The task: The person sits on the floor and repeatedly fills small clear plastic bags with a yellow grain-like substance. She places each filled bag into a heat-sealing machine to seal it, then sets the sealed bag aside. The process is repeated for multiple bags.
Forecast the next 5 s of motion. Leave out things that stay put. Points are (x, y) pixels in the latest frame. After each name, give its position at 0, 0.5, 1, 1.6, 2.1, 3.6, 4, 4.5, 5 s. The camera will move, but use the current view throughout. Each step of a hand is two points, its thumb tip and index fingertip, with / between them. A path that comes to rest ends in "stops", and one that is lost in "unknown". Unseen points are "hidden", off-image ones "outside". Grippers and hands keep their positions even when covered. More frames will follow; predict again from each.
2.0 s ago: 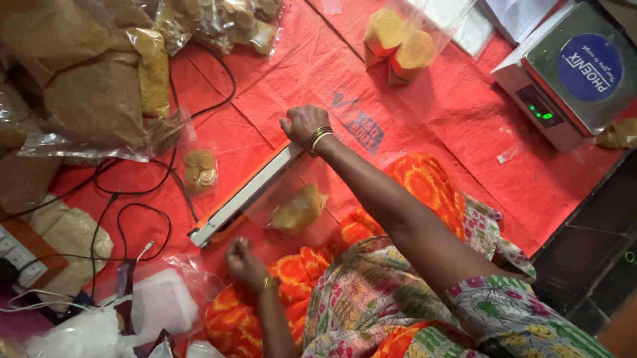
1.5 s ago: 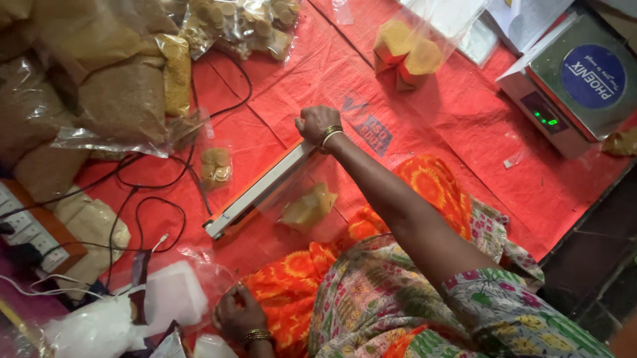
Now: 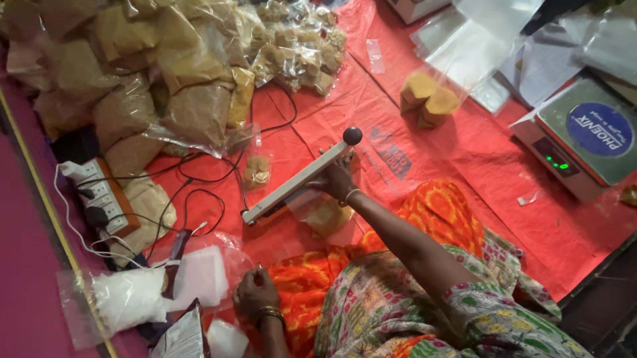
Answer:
orange and grey heat sealer with lever: (299, 182) (299, 182) (299, 182) (290, 194) (295, 185) stops
small clear bag of yellow grain: (327, 214) (343, 204) (330, 215) (325, 221) (325, 226) hidden hidden hidden hidden
left hand: (258, 267)/(258, 274) (264, 269)/(264, 276) (271, 252)/(269, 253) (291, 216)/(290, 211) (297, 221)/(305, 227) (262, 290)/(260, 291) (270, 287)/(268, 287) (267, 286)/(265, 287) (264, 284)/(261, 285)
right hand: (309, 183)/(320, 158) (299, 224)/(293, 196) (359, 148)/(368, 126) (331, 163)/(337, 139) (362, 179)/(355, 169) (493, 247)/(498, 247) (501, 309)/(511, 319) (492, 304)/(497, 312) (491, 301)/(493, 308)

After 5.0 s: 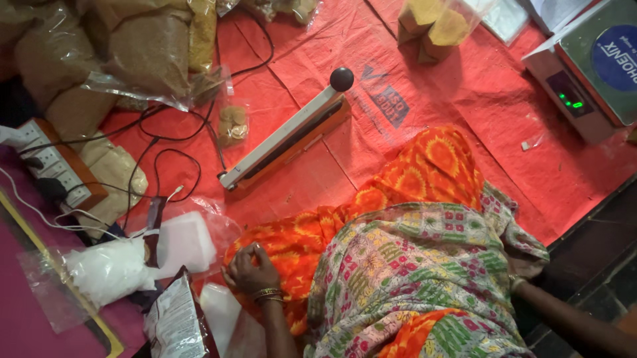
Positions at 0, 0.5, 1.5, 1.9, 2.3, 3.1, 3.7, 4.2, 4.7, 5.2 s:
small clear bag of yellow grain: (444, 33) (444, 33) (365, 183) (318, 192) (323, 191) (318, 197) (322, 192) (321, 193) (325, 189) (322, 186)
left hand: (258, 246)/(255, 248) (257, 246)/(255, 247) (255, 239)/(250, 240) (289, 217)/(275, 207) (296, 195)/(295, 187) (286, 203)/(287, 201) (294, 203)/(295, 198) (291, 199)/(296, 198) (286, 188)/(293, 187) (284, 185)/(293, 185)
right hand: (487, 244)/(487, 249) (483, 154)/(481, 159) (381, 158)/(383, 156) (361, 176)/(355, 174) (341, 207)/(329, 183) (354, 185)/(357, 184) (355, 183)/(347, 173) (352, 183)/(348, 175) (344, 146)/(341, 149) (339, 141)/(337, 146)

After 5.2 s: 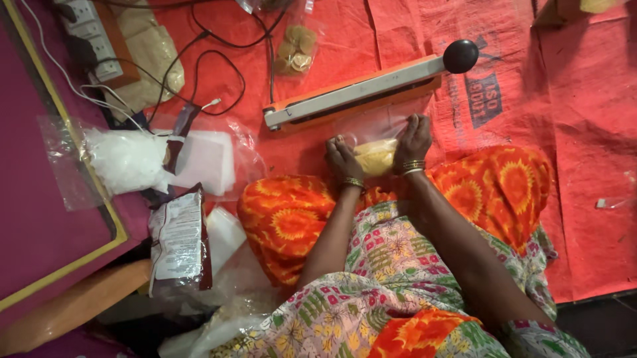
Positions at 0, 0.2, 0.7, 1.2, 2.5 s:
orange and grey heat sealer with lever: (358, 94) (358, 94) (358, 94) (358, 94) (341, 90)
small clear bag of yellow grain: (375, 155) (374, 154) (361, 140) (364, 137) (369, 128)
left hand: (338, 139)/(345, 142) (335, 136)/(341, 141) (320, 120)/(327, 126) (317, 119)/(324, 123) (285, 185)/(280, 187)
right hand: (416, 118)/(410, 121) (412, 112)/(408, 116) (399, 91)/(398, 98) (453, 62)/(460, 44) (426, 30)/(429, 34)

